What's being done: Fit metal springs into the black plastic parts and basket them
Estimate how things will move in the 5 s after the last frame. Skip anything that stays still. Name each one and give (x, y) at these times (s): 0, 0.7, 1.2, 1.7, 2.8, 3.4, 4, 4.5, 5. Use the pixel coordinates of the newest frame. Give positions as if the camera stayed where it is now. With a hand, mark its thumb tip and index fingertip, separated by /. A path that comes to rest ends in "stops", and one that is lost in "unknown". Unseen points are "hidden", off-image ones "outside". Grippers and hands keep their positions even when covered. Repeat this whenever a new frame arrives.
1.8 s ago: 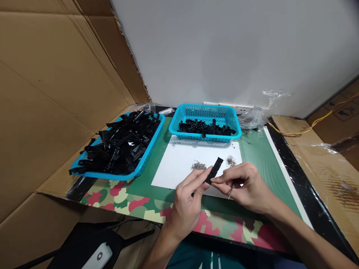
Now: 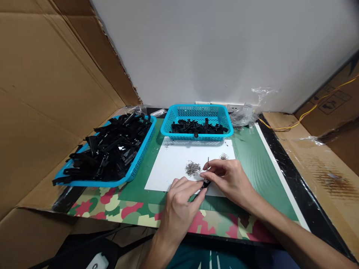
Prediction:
black plastic part: (202, 187) (206, 177) (202, 170) (176, 150) hidden hidden hidden hidden hidden
thin metal pick tool: (208, 162) (226, 151) (231, 148) (229, 148) (230, 154) (231, 150) (232, 156) (238, 155) (234, 144)
left hand: (203, 187)/(206, 185) (202, 183)/(202, 177) (194, 177)/(199, 171) (182, 151)/(183, 145) (122, 138)/(127, 136) (119, 146)/(123, 147) (128, 149)/(127, 150) (130, 153)/(126, 155) (117, 140)/(118, 140)
right hand: (200, 173)/(203, 176) (218, 157)/(217, 155) (233, 150)/(228, 152) (228, 149)/(227, 155) (227, 157)/(228, 160) (231, 152)/(235, 155) (228, 156)/(231, 159) (235, 155)/(236, 158) (236, 149)/(237, 152)

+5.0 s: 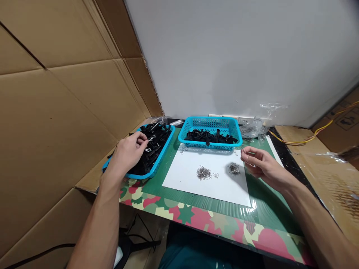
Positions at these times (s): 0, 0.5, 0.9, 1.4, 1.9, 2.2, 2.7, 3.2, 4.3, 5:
black plastic part: hidden (193, 147) (221, 163) (217, 162) (214, 172) (220, 185) (221, 186) (220, 186) (220, 184) (219, 183)
thin metal pick tool: (241, 151) (239, 156) (236, 158) (234, 164) (237, 163) (234, 177) (230, 178) (231, 179) (230, 179) (230, 168)
left hand: (148, 141)/(148, 142) (196, 139)/(197, 145) (230, 166)/(227, 170) (226, 164)/(223, 169) (217, 179)/(219, 163) (226, 195)/(226, 183) (226, 194)/(226, 188) (225, 191)/(227, 187) (225, 190)/(226, 185) (224, 188)/(225, 180)
right hand: (242, 154)/(245, 158) (236, 157)/(236, 158) (229, 166)/(233, 163) (224, 169)/(225, 168) (232, 168)/(235, 171) (229, 179)/(231, 184) (229, 180)/(228, 184) (229, 180)/(233, 186) (227, 179)/(233, 185) (229, 164)/(229, 169)

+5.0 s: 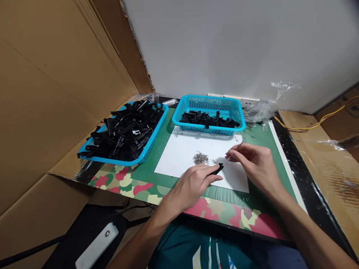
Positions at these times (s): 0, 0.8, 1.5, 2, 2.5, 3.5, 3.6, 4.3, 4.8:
black plastic part: (217, 170) (212, 166) (199, 153) (208, 156) (205, 157) (200, 151) stops
thin metal pick tool: (230, 155) (235, 149) (221, 157) (220, 161) (217, 169) (238, 159) (237, 161) (228, 154) (217, 159)
left hand: (222, 176)/(223, 168) (215, 169)/(219, 161) (204, 161)/(208, 165) (214, 169)/(216, 172) (210, 165)/(213, 172) (203, 163)/(209, 163) (204, 163)/(206, 161) (200, 160)/(200, 163) (202, 162)/(202, 164)
right hand: (229, 151)/(228, 156) (227, 152)/(226, 158) (219, 158)/(217, 161) (216, 162)/(215, 165) (214, 167)/(210, 168) (236, 159)/(237, 163) (233, 162)/(235, 165) (225, 162)/(223, 164) (215, 161)/(215, 162)

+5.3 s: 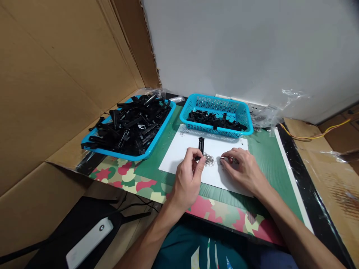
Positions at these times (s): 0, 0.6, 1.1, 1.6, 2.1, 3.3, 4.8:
black plastic part: (201, 148) (203, 148) (205, 149) (204, 150) (207, 150) (211, 153) (218, 158)
thin metal pick tool: (225, 158) (218, 160) (222, 159) (223, 159) (224, 159) hidden (229, 182)
left hand: (203, 158)/(202, 159) (206, 159)/(205, 161) (208, 160)/(212, 160) (208, 160)/(211, 160) (211, 163)/(215, 165) (213, 163)/(216, 169) (215, 171)/(220, 148)
right hand: (222, 159)/(220, 161) (217, 162)/(215, 164) (219, 161)/(219, 164) (223, 159)/(221, 162) (222, 160)/(221, 164) (223, 167)/(218, 169) (224, 171)/(216, 171)

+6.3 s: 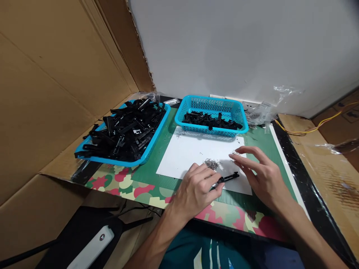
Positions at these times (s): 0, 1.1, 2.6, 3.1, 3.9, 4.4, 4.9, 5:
black plastic part: hidden hidden hidden hidden hidden (152, 119) (220, 162) (221, 168)
thin metal pick tool: hidden (242, 159) (245, 151) (252, 152) (245, 156) (248, 150) (255, 152) (254, 153)
left hand: (221, 182)/(221, 180) (221, 177)/(222, 175) (120, 131)/(119, 134) (121, 130)/(119, 135) (123, 124)/(120, 126) (145, 122)/(142, 121) (218, 172)/(221, 162) (222, 176)/(223, 167)
right hand: (240, 162)/(229, 159) (235, 166)/(232, 163) (240, 151)/(241, 155) (246, 153)/(245, 154) (238, 156)/(237, 158) (240, 149)/(238, 151) (240, 158)/(239, 161) (238, 160)/(238, 163)

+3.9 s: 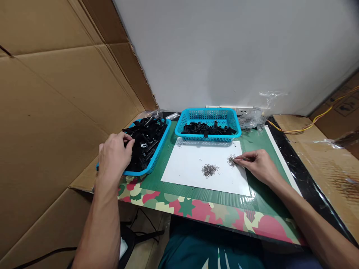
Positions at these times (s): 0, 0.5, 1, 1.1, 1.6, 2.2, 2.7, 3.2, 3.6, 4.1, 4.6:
black plastic part: hidden (155, 134) (216, 166) (217, 171) (221, 179) (222, 180) (222, 179) (225, 178) (224, 179) (208, 170) (206, 164)
thin metal pick tool: (241, 158) (241, 152) (245, 154) (245, 155) (236, 165) (234, 168) (237, 151) (236, 159) (237, 160) (230, 158) (222, 168)
left hand: (134, 140)/(131, 142) (149, 137)/(147, 137) (214, 175)/(216, 166) (218, 179)/(219, 170) (226, 187)/(224, 179) (226, 186)/(224, 180) (224, 185)/(224, 180) (225, 186)/(226, 181) (224, 187)/(227, 182) (212, 175)/(214, 170) (207, 172)/(210, 170)
right hand: (234, 159)/(235, 161) (233, 152)/(234, 155) (232, 161)/(234, 164) (231, 162)/(233, 165) (226, 169)/(229, 175) (225, 172)/(231, 181) (237, 157)/(233, 155) (228, 162)/(233, 167) (226, 164)/(232, 169) (231, 158)/(226, 160) (223, 172)/(221, 175)

